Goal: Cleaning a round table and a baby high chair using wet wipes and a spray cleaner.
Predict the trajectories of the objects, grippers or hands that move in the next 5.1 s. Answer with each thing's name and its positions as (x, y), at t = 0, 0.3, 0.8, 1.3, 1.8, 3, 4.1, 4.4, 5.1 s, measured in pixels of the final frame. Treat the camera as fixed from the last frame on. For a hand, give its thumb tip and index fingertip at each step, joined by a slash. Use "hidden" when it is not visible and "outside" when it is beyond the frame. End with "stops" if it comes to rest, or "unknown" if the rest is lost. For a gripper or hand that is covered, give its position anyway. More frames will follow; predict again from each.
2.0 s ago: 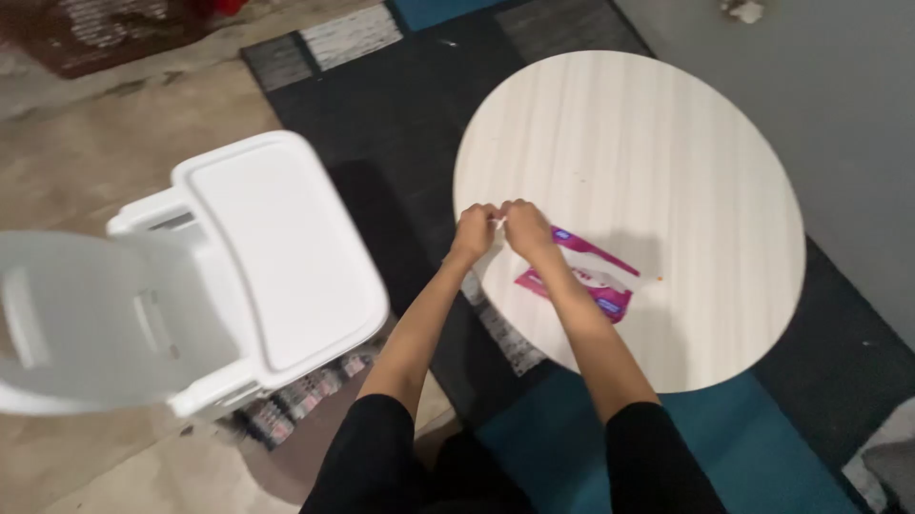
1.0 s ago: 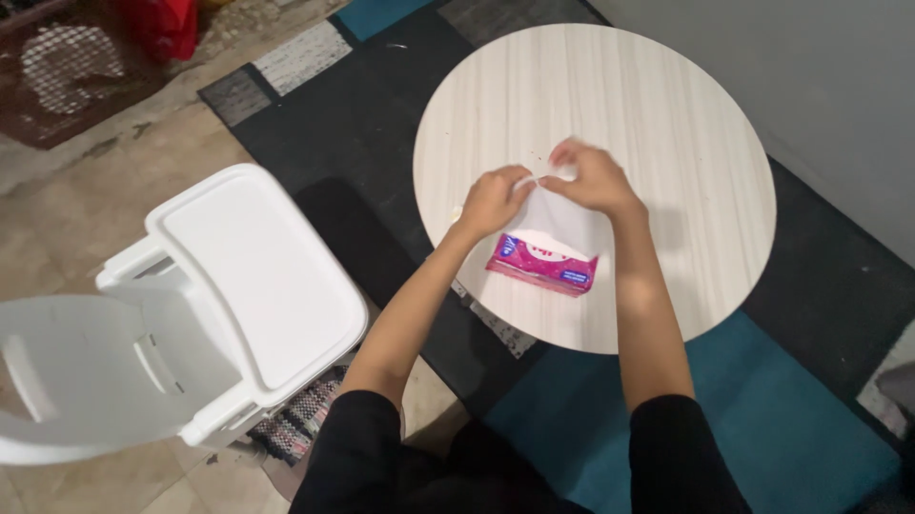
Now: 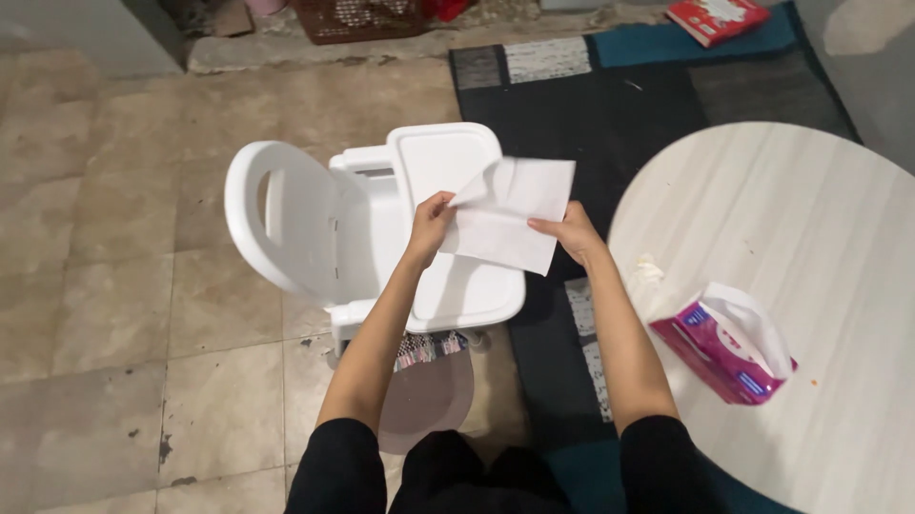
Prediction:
white tissue sheet: (508, 213) (468, 231) (440, 225) (433, 255) (358, 291) (351, 316) (517, 326) (435, 288) (434, 306)
left hand: (455, 209)/(463, 204) (416, 212)/(431, 215) (439, 208)/(436, 190) (432, 250)/(425, 236) (359, 303)/(365, 267) (348, 335)/(350, 303) (499, 325)/(507, 307) (424, 282)/(437, 271) (430, 301)/(430, 293)
right hand: (529, 224)/(529, 209) (520, 222)/(506, 225) (469, 210)/(464, 210) (440, 237)/(433, 235) (399, 289)/(394, 284) (400, 289)/(394, 289) (485, 238)/(488, 233) (483, 233)/(486, 228) (471, 239)/(476, 233)

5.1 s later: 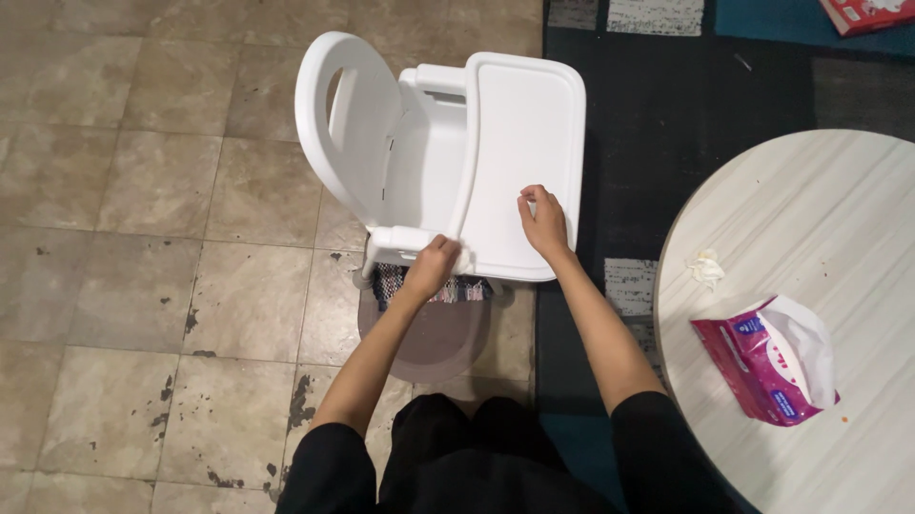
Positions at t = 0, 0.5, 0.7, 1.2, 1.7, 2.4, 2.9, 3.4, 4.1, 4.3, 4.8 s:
white tissue sheet: (462, 258) (488, 261) (510, 265) (598, 296) (562, 258) (484, 221) (478, 237) (486, 245) (488, 260) (457, 251) (538, 264)
left hand: (459, 253)/(460, 244) (489, 263)/(482, 257) (504, 271)/(501, 270) (590, 300)/(592, 293) (552, 246)/(557, 242) (475, 224)/(477, 224) (471, 255)/(466, 256) (481, 242)/(484, 242) (481, 264)/(491, 255) (449, 261)/(455, 247) (536, 283)/(541, 260)
right hand: (519, 197)/(525, 192) (534, 200)/(538, 195) (546, 201)/(550, 195) (596, 201)/(600, 197) (593, 208)/(597, 205) (553, 189)/(551, 191) (535, 188)/(535, 190) (535, 185)/(535, 188) (543, 187)/(542, 190) (546, 187)/(545, 190) (579, 198)/(576, 201)

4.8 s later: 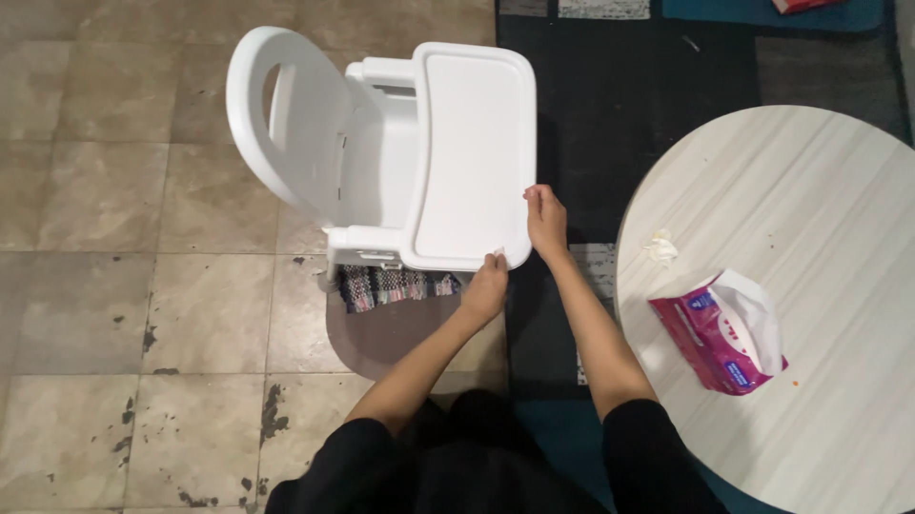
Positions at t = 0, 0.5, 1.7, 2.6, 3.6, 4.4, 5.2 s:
pink tissue pack: (718, 334) (718, 334) (718, 334) (748, 331) (513, 152) stops
crumpled stained tissue: (661, 247) (661, 247) (661, 247) (661, 247) (661, 247) (662, 240) (677, 286)
white tissue sheet: (497, 257) (555, 232) (615, 249) (670, 320) (473, 191) (595, 230) (646, 295)
left hand: (497, 276)/(500, 253) (545, 256)/(557, 247) (609, 238)/(619, 237) (717, 302)/(700, 274) (471, 153)/(465, 145) (602, 203)/(604, 176) (662, 277)/(669, 268)
right hand: (531, 187)/(529, 191) (572, 192)/(568, 194) (632, 249)/(636, 246) (808, 369)/(785, 350) (571, 145)/(567, 136) (638, 231)/(668, 212) (676, 283)/(684, 276)

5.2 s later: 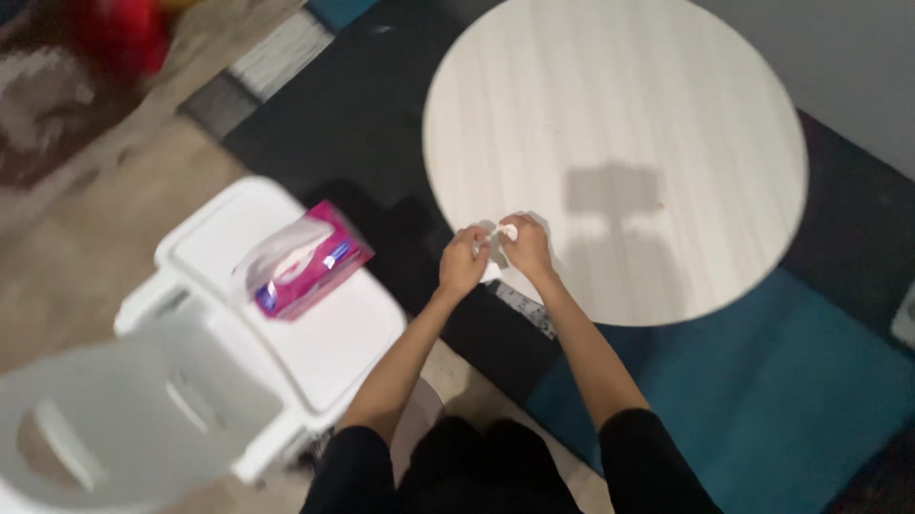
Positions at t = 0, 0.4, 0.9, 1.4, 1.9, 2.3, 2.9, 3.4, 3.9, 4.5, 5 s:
crumpled stained tissue: (508, 231) (653, 302) (704, 442) (679, 445) (679, 457) stops
white tissue sheet: (489, 266) (635, 323) (689, 423) (672, 422) (704, 336) (616, 282) (540, 244) (449, 214) (607, 254) (467, 203) (588, 235)
left hand: (485, 244)/(484, 232) (646, 299)/(648, 294) (691, 422)/(696, 414) (667, 417)/(675, 415) (718, 333)/(715, 323) (605, 279)/(615, 267) (558, 267)/(556, 234) (460, 214)/(455, 192) (629, 296)/(635, 264) (489, 211)/(475, 184) (580, 253)/(596, 238)
right hand: (502, 233)/(502, 223) (653, 296)/(657, 294) (710, 437)/(716, 435) (683, 444)/(700, 440) (724, 320)/(721, 323) (632, 272)/(633, 270) (639, 268)/(662, 255) (638, 265)/(663, 254) (659, 262)/(659, 257) (649, 259)/(663, 254) (676, 264)/(667, 265)

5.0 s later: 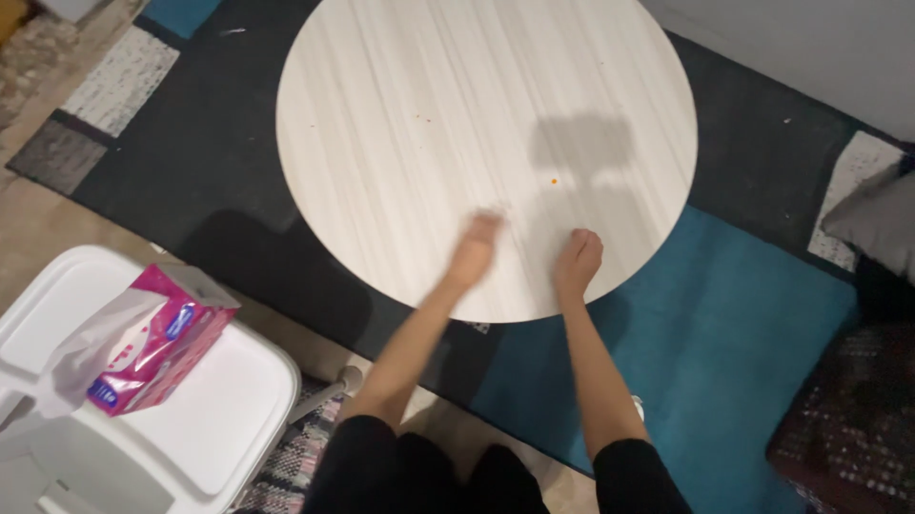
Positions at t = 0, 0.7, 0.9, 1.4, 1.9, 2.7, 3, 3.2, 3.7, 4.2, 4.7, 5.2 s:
white tissue sheet: (493, 217) (392, 202) (333, 210) (574, 288) (449, 223) (385, 223) (298, 229) (363, 228) (390, 222) (300, 217) (499, 246) (583, 244)
left hand: (488, 237)/(501, 219) (422, 217)/(397, 186) (352, 216)/(340, 193) (577, 306)/(595, 282) (473, 250)/(459, 215) (386, 248)/(404, 219) (321, 238)/(315, 207) (353, 247)/(354, 220) (386, 249)/(397, 224) (317, 231)/(310, 199) (508, 273)/(515, 240) (567, 275)/(586, 249)
right hand: (581, 231)/(575, 233) (584, 231)/(578, 233) (586, 230)/(581, 229) (630, 248)/(613, 245) (570, 240)/(572, 239) (490, 236)/(498, 231) (493, 234)/(500, 229) (494, 233)/(500, 228) (496, 233)/(501, 228) (500, 231)/(505, 227) (622, 239)/(603, 244) (626, 262)/(634, 251)

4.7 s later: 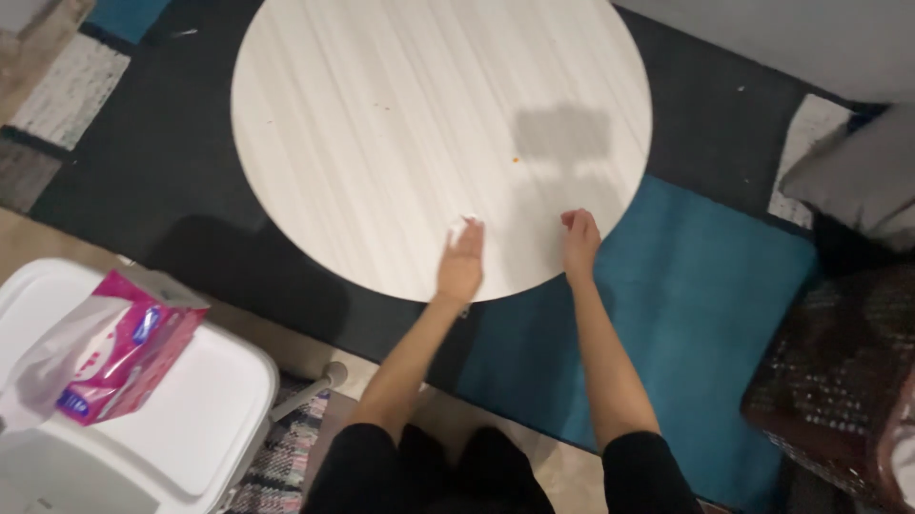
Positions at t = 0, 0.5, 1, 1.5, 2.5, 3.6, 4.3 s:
white tissue sheet: (463, 227) (544, 218) (503, 212) (468, 170) (539, 173) (539, 207) (565, 193)
left hand: (474, 253)/(478, 219) (532, 250)/(548, 222) (507, 237)/(510, 201) (475, 194)/(476, 158) (528, 185)/(542, 148) (537, 200)/(535, 194) (570, 207)/(577, 183)
right hand: (582, 210)/(565, 217) (588, 233)/(596, 222) (577, 236)/(591, 217) (601, 225)/(620, 206) (587, 222)/(617, 205) (552, 221)/(552, 200) (623, 228)/(627, 220)

